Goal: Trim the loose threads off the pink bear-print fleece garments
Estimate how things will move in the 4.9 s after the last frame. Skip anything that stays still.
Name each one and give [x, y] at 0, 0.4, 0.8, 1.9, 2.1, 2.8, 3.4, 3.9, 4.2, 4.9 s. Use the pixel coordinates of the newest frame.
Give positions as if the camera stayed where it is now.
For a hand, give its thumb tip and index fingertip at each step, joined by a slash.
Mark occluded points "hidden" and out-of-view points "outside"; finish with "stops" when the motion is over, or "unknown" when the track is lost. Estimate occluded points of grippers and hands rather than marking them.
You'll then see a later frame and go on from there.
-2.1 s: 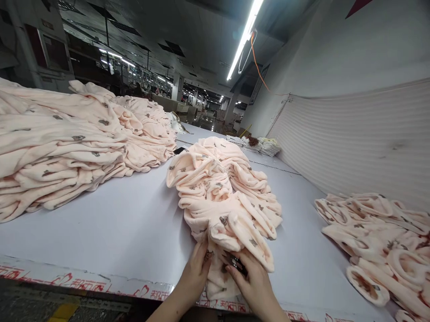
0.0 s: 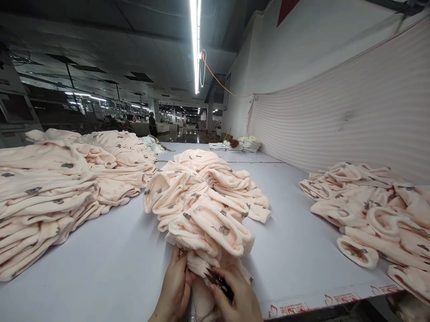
black thread snips: [220, 283] [221, 277] [228, 276] [246, 270] [238, 304] [205, 255] [224, 250] [202, 262] [205, 275] [207, 257]
left hand: [193, 248]/[184, 231] [193, 251]/[184, 233] [193, 250]/[185, 233] [195, 240]/[190, 226] [204, 236]/[198, 220] [206, 276]/[204, 264] [186, 270]/[191, 271] [188, 272]/[192, 266] [185, 271]/[186, 259] [175, 258]/[192, 256]
right hand: [215, 285]/[212, 270] [215, 277]/[211, 265] [218, 272]/[214, 262] [239, 268]/[235, 267] [232, 307]/[221, 296] [201, 256]/[199, 264] [217, 253]/[215, 244] [199, 265]/[195, 262] [208, 278]/[201, 265] [201, 261]/[198, 257]

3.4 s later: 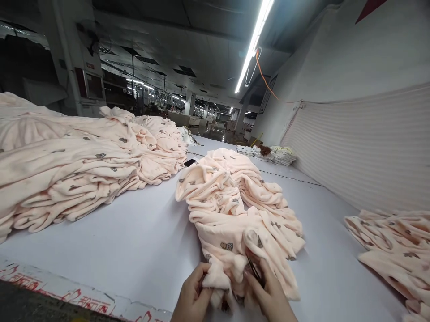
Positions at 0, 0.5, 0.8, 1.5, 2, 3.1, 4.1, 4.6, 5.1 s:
black thread snips: [255, 269] [230, 273] [229, 287] [236, 270] [237, 283] [314, 235] outside [264, 280] [262, 308]
tied bundle of pink bear-print fleece garments: [235, 213] [233, 212] [233, 212] [233, 211] [233, 213] [249, 212] [245, 214] [219, 208] [194, 211]
left hand: [217, 277]/[219, 278] [216, 279]/[220, 274] [213, 276]/[213, 263] [204, 257]/[221, 262] [211, 254]/[216, 256] [279, 270]/[280, 282] [273, 233]/[273, 233] [232, 249]/[227, 258] [183, 293]/[198, 283]
right hand: [246, 269]/[243, 257] [228, 276]/[222, 270] [232, 291]/[226, 274] [229, 272]/[225, 265] [232, 283]/[228, 269] [311, 229]/[304, 228] [320, 311]/[311, 303] [256, 268]/[248, 260] [256, 296]/[245, 289]

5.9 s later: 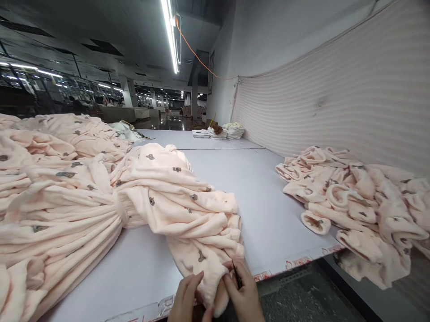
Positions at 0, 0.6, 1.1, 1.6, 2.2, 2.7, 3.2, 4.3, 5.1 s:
black thread snips: [236, 273] [227, 271] [224, 283] [253, 259] [240, 272] [230, 281] [233, 274] [244, 240] [253, 242]
tied bundle of pink bear-print fleece garments: [128, 211] [128, 208] [129, 208] [133, 206] [136, 204] [136, 205] [136, 207] [139, 205] [140, 203]
left hand: [203, 297]/[199, 272] [205, 278]/[215, 277] [202, 272]/[214, 269] [201, 269]/[200, 279] [219, 271]/[214, 255] [202, 272]/[198, 260] [216, 279]/[217, 286] [220, 282]/[216, 288] [237, 258]/[227, 244]
right hand: [226, 271]/[223, 267] [224, 269]/[223, 272] [220, 287]/[214, 266] [243, 260]/[240, 246] [233, 268]/[232, 266] [224, 280]/[224, 273] [229, 269]/[228, 268] [242, 243]/[239, 239] [244, 241]/[244, 241]

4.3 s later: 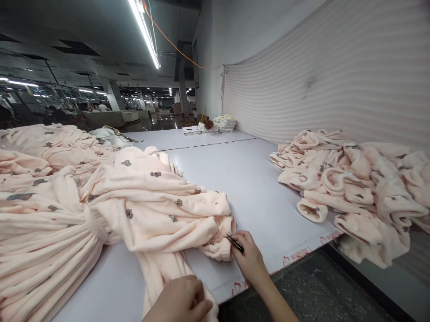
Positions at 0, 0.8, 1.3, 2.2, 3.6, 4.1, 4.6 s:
black thread snips: [236, 243] [245, 245] [240, 261] [233, 253] [218, 264] [223, 231] [222, 242]
left hand: [209, 299]/[205, 306] [229, 266]/[218, 251] [212, 278]/[211, 253] [212, 266]/[216, 255] [201, 254]/[209, 256] [200, 298]/[191, 315] [206, 268]/[202, 251]
right hand: [234, 247]/[231, 242] [236, 246]/[236, 244] [238, 266]/[232, 253] [232, 254]/[228, 248] [219, 264]/[213, 257] [212, 231]/[212, 230] unknown

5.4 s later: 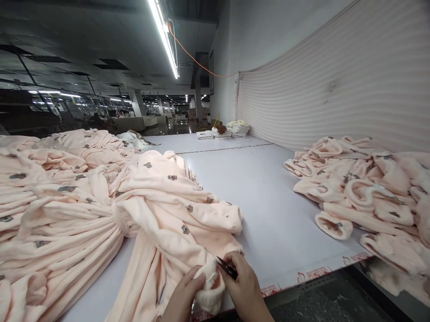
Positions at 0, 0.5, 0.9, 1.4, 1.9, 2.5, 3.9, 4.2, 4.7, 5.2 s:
black thread snips: [227, 267] [224, 278] [240, 250] [238, 257] [236, 264] [245, 230] [239, 239] [232, 257] [249, 229] [246, 235]
tied bundle of pink bear-print fleece garments: [128, 219] [129, 219] [128, 218] [130, 217] [131, 216] [129, 215] [133, 211] [133, 212] [130, 213] [133, 212]
right hand: [224, 267]/[223, 268] [223, 278]/[217, 269] [239, 252]/[235, 251] [239, 255]/[238, 257] [232, 269]/[224, 260] [238, 232]/[238, 230] [233, 240]/[228, 234] [231, 258]/[225, 252] [242, 230]/[244, 224] [238, 232]/[239, 225]

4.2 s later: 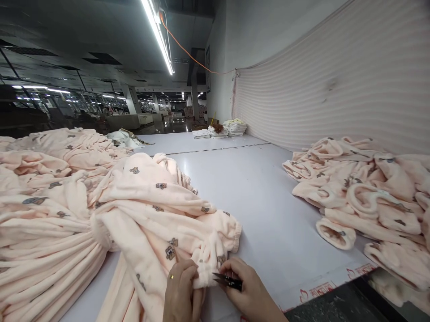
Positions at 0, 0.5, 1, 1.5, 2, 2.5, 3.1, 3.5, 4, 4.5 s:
black thread snips: [228, 281] [247, 242] [243, 251] [243, 260] [238, 259] [230, 263] [228, 263] [227, 255] [225, 262] [221, 270]
right hand: [227, 281]/[220, 275] [239, 244]/[241, 236] [235, 249]/[236, 239] [239, 267]/[232, 253] [238, 262]/[230, 249] [227, 266]/[222, 253] [222, 266]/[215, 259] [217, 259]/[213, 253] [218, 261]/[214, 258] [220, 274]/[212, 265]

